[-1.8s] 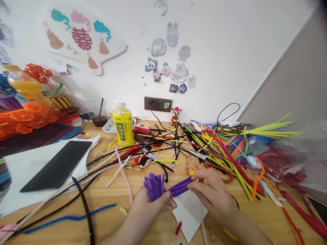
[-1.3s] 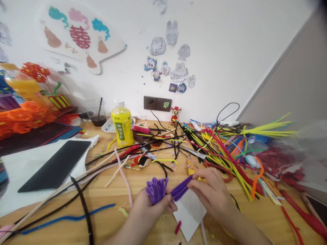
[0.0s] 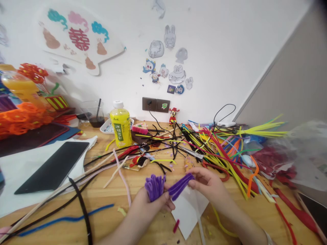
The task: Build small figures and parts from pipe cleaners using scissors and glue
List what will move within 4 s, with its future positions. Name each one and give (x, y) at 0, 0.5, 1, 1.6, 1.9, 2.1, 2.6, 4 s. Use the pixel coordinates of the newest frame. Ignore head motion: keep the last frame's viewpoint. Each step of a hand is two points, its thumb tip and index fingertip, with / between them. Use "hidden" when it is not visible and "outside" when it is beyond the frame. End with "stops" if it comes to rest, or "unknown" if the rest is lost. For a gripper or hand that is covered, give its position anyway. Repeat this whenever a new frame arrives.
flat purple pipe cleaner strip: (180, 186) (179, 185) (179, 186) (180, 190) (180, 192) (181, 192) (180, 193) (184, 198)
bunch of folded purple pipe cleaners: (155, 187) (157, 189) (159, 191) (160, 198) (160, 201) (160, 201) (161, 205) (166, 203)
left hand: (175, 192)/(170, 191) (174, 191)/(173, 190) (172, 191)/(169, 203) (167, 195)/(170, 199) (168, 196)/(171, 195) (168, 196)/(171, 199) (169, 197)/(169, 207) (171, 209)/(174, 205)
right hand: (188, 182)/(187, 175) (187, 181)/(186, 178) (186, 186)/(187, 185) (182, 194)/(181, 190) (181, 195)/(180, 193) (181, 194)/(179, 193) (179, 196)/(179, 194) (182, 201)/(175, 188)

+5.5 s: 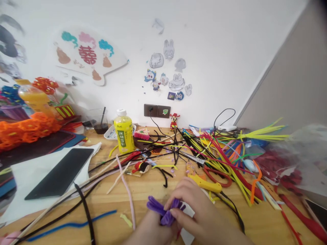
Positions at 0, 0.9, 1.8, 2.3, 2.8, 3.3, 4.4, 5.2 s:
flat purple pipe cleaner strip: (175, 205) (171, 180) (182, 175) (174, 187) (173, 187) (170, 189) (173, 199) (168, 185)
bunch of folded purple pipe cleaners: (161, 211) (146, 192) (152, 181) (152, 177) stops
folded purple pipe cleaner piece: hidden (189, 156) (198, 174) (193, 184) (195, 184) (192, 187) (195, 186) (202, 184)
folded purple pipe cleaner piece: hidden hidden (157, 183) (155, 176) stops
left hand: (186, 221)/(178, 223) (162, 187)/(162, 194) (154, 179)/(163, 176) (171, 197)/(169, 190) (169, 196)/(170, 197) (169, 197)/(168, 191) (170, 193)/(180, 206) (170, 193)/(171, 192)
right hand: (172, 210)/(168, 209) (185, 159)/(180, 158) (190, 170)/(188, 171) (181, 188)/(179, 181) (182, 187)/(179, 179) (180, 189)/(176, 183) (182, 191)/(181, 190) (206, 186)/(193, 171)

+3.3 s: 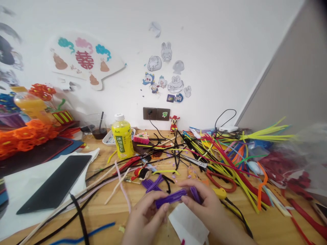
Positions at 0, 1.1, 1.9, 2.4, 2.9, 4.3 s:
yellow hot glue gun: (193, 176) (193, 176) (196, 185) (198, 184) hidden (205, 198)
flat purple pipe cleaner strip: (171, 198) (175, 209) (169, 193) (163, 186) (162, 182) (167, 185)
folded purple pipe cleaner piece: (195, 195) (198, 193) (205, 190) hidden hidden hidden
left hand: (171, 207)/(169, 199) (171, 203)/(182, 216) (171, 202)/(172, 201) (168, 198)/(167, 192) (165, 193)/(165, 190) (166, 193)/(167, 190)
right hand: (182, 198)/(178, 190) (184, 200)/(184, 199) (209, 192)/(195, 176) (210, 187)/(201, 178) unknown

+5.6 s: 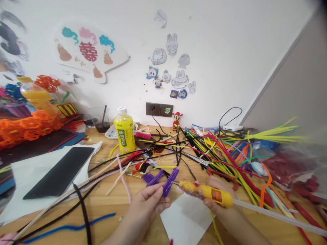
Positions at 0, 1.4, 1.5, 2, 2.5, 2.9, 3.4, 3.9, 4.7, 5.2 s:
yellow hot glue gun: (207, 193) (189, 179) stops
flat purple pipe cleaner strip: (170, 182) (171, 184) (171, 184) (176, 191) (179, 196) (181, 197) (184, 198) (182, 199) (177, 202) (179, 202)
folded purple pipe cleaner piece: hidden (216, 174) (215, 173) (181, 204) (180, 202) (182, 201) (185, 201) (183, 202) (178, 204) (180, 204)
left hand: (167, 189)/(167, 186) (169, 193)/(167, 189) (170, 194)/(167, 189) (174, 198)/(173, 192) (176, 202)/(176, 197) (178, 205)/(177, 198) (180, 210)/(178, 200) (180, 209)/(178, 200) (173, 205)/(175, 203) (173, 207)/(175, 209)
right hand: (204, 201)/(210, 202) (216, 170)/(206, 169) (211, 175)/(201, 167) (195, 201)/(183, 201) (191, 202)/(183, 202) (193, 196)/(190, 195) (190, 199)/(189, 187) (190, 200)/(190, 191) (187, 203)/(186, 199) (190, 203)/(188, 200)

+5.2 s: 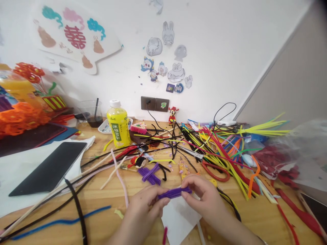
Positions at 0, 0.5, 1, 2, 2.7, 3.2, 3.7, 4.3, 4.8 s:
yellow hot glue gun: (185, 171) (185, 171) (185, 171) (190, 174) (191, 174) (193, 179) (193, 184) (193, 183) (198, 177)
flat purple pipe cleaner strip: (174, 193) (176, 197) (171, 193) (149, 167) (152, 171) (143, 165) (146, 167) (148, 169) (148, 169)
folded purple pipe cleaner piece: (175, 195) (177, 200) (173, 195) (150, 169) (153, 173) (145, 166) (148, 168) (150, 170) (150, 171)
folded purple pipe cleaner piece: (151, 172) (151, 172) (151, 172) (153, 169) (158, 169) (162, 169) (164, 169) stops
left hand: (168, 198)/(170, 199) (169, 207)/(173, 207) (169, 205)/(170, 201) (144, 177)/(144, 178) (150, 180)/(148, 180) (156, 175)/(149, 176) (161, 179)/(153, 180) stops
right hand: (184, 193)/(183, 191) (182, 193)/(183, 190) (187, 188)/(183, 180) (201, 182)/(191, 166) (193, 181)/(188, 169) (192, 183)/(188, 177) (194, 191)/(189, 187) (193, 189)/(190, 185) (199, 182)/(195, 179)

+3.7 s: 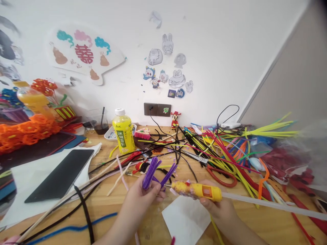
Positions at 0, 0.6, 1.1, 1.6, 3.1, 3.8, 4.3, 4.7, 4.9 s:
yellow hot glue gun: (198, 191) (198, 189) (203, 183) (207, 179) (190, 180) stops
flat purple pipe cleaner strip: (151, 173) (153, 175) (152, 175) (152, 175) (162, 182) (164, 184) (167, 185) (178, 216) (176, 213)
folded purple pipe cleaner piece: (153, 174) (155, 176) (154, 176) (154, 176) (164, 184) (166, 185) (169, 187) (170, 193) (171, 197)
folded purple pipe cleaner piece: (169, 175) (171, 176) (170, 177) (170, 176) (183, 196) (185, 198) (189, 203) (190, 213) (190, 202)
left hand: (165, 185)/(158, 186) (166, 186)/(159, 187) (166, 185)/(160, 187) (164, 184)/(158, 186) (178, 203)/(166, 199) (180, 207)/(168, 202) (175, 197)/(170, 207) (183, 219)/(185, 233) (178, 207)/(183, 216)
right hand: (200, 198)/(194, 193) (199, 196)/(195, 191) (204, 188)/(200, 184) (207, 183)/(203, 178) (194, 191)/(190, 187) (197, 193)/(193, 190) (204, 195)/(203, 193) (198, 200)/(198, 198) (200, 193)/(199, 192)

